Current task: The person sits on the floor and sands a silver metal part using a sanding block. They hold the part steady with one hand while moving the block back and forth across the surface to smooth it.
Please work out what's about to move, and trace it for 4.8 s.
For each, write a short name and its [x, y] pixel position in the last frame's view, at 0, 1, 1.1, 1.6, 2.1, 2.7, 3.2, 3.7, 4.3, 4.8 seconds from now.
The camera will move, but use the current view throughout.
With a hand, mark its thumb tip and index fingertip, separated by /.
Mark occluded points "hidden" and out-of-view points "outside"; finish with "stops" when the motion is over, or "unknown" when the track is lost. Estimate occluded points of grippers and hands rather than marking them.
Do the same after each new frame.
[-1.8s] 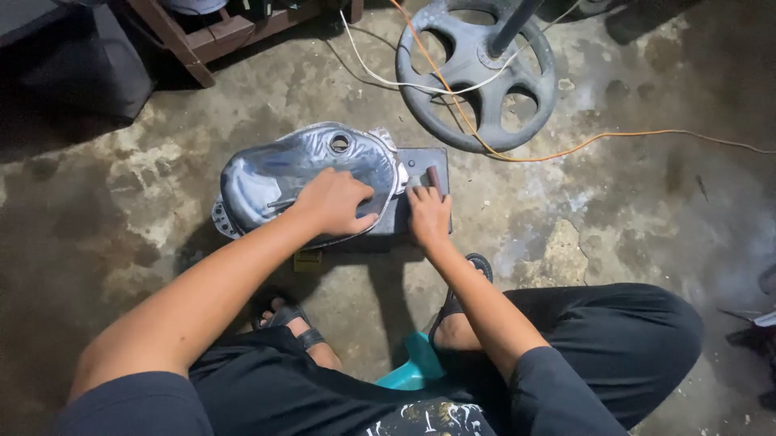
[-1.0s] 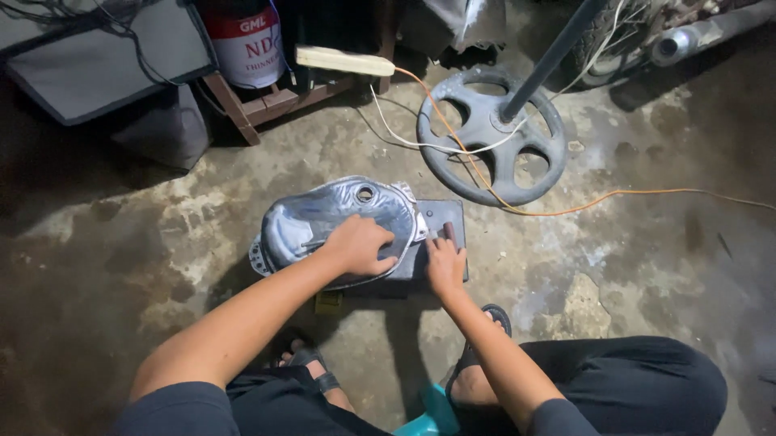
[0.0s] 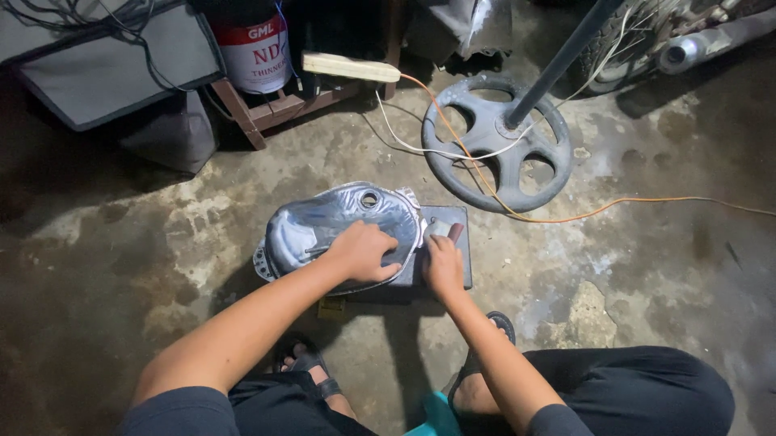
gray and reddish-brown sandpaper pad: [445, 234] [433, 243] [445, 237] [458, 242] [445, 234] [440, 236] stops
right hand: [427, 257]/[425, 239] [419, 264]/[415, 249] [431, 257]/[428, 242] [440, 259]/[442, 244] [429, 256]/[426, 240] [422, 256]/[419, 245] stops

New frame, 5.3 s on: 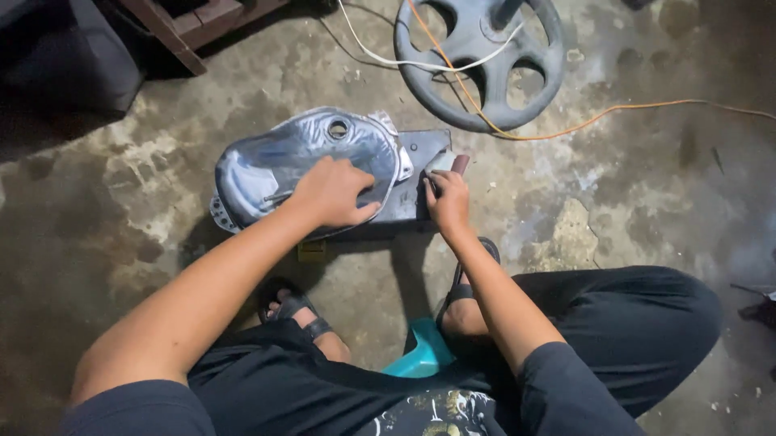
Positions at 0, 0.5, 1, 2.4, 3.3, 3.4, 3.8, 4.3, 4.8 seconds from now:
gray and reddish-brown sandpaper pad: [446, 167] [426, 160] [427, 159] [415, 163] [418, 146] [418, 163] [419, 154] [428, 152] [431, 156]
right hand: [425, 179]/[425, 176] [411, 186]/[405, 178] [412, 186]/[406, 174] [409, 197]/[397, 183] [405, 177]/[398, 152] [407, 199]/[399, 172] [408, 185]/[398, 161] [411, 177]/[405, 156] [411, 184]/[410, 161]

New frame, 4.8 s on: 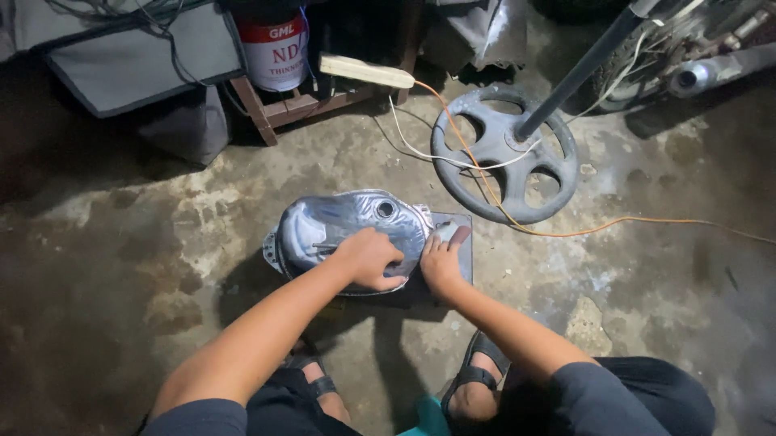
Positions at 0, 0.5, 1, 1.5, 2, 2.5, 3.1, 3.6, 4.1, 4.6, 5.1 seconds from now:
gray and reddish-brown sandpaper pad: [451, 235] [453, 234] [453, 236] [452, 237] [453, 231] [454, 232] [455, 235] [451, 233] [451, 235] [454, 240] [464, 251]
left hand: [402, 280]/[388, 266] [405, 275]/[388, 261] [407, 265]/[387, 259] [409, 260]/[388, 258] [409, 255]/[388, 254] stops
right hand: [430, 257]/[432, 237] [438, 247]/[430, 237] [433, 244]/[434, 237] [436, 246]/[432, 233] [439, 242]/[431, 230] [438, 239]/[433, 228] [439, 244]/[432, 233] [438, 245]/[429, 233] [438, 244]/[429, 233] [437, 245]/[434, 236] [452, 265]/[444, 254]

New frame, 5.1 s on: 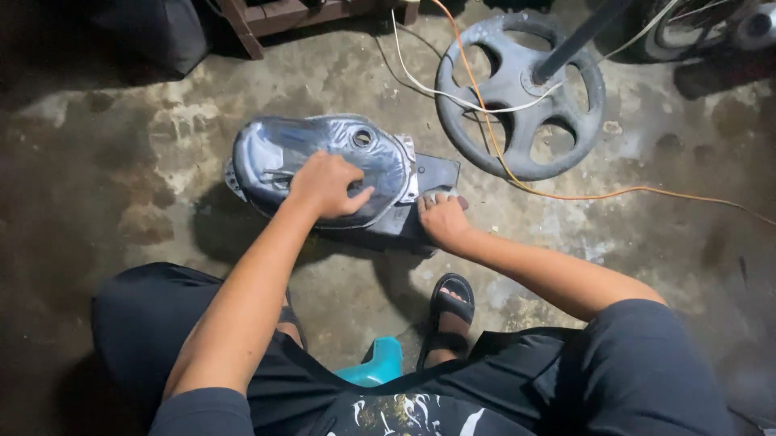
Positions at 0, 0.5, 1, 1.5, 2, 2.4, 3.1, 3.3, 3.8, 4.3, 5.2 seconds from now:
gray and reddish-brown sandpaper pad: [444, 200] [440, 161] [435, 162] [431, 174] [430, 185] [428, 182] [438, 171] [433, 186] [437, 182] [445, 172] [445, 167]
right hand: [428, 212]/[422, 200] [427, 181]/[415, 167] [415, 183]/[410, 170] [412, 198]/[406, 190] [410, 202]/[403, 196] [414, 198]/[405, 191] [422, 208]/[408, 170] [415, 212]/[403, 185] [420, 217]/[407, 169] [440, 189]/[429, 173] [430, 179]/[416, 165]

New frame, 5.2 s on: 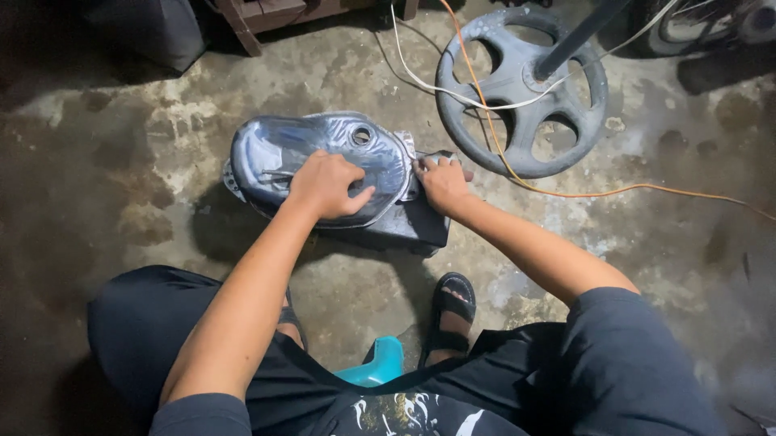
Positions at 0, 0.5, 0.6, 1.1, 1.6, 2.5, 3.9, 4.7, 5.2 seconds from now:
gray and reddish-brown sandpaper pad: [446, 167] [435, 166] [434, 166] [435, 165] [435, 187] [427, 185] [426, 177] stops
left hand: [372, 191]/[352, 189] [371, 192]/[355, 186] [372, 193]/[355, 187] [371, 201]/[353, 190] [363, 217]/[343, 202] stops
right hand: [431, 179]/[416, 165] [421, 182]/[421, 175] [422, 186]/[421, 178] [435, 193]/[416, 171] [421, 203]/[425, 186] [419, 194]/[415, 185] [418, 185]/[415, 180] [417, 182]/[409, 178] [419, 193]/[410, 172]

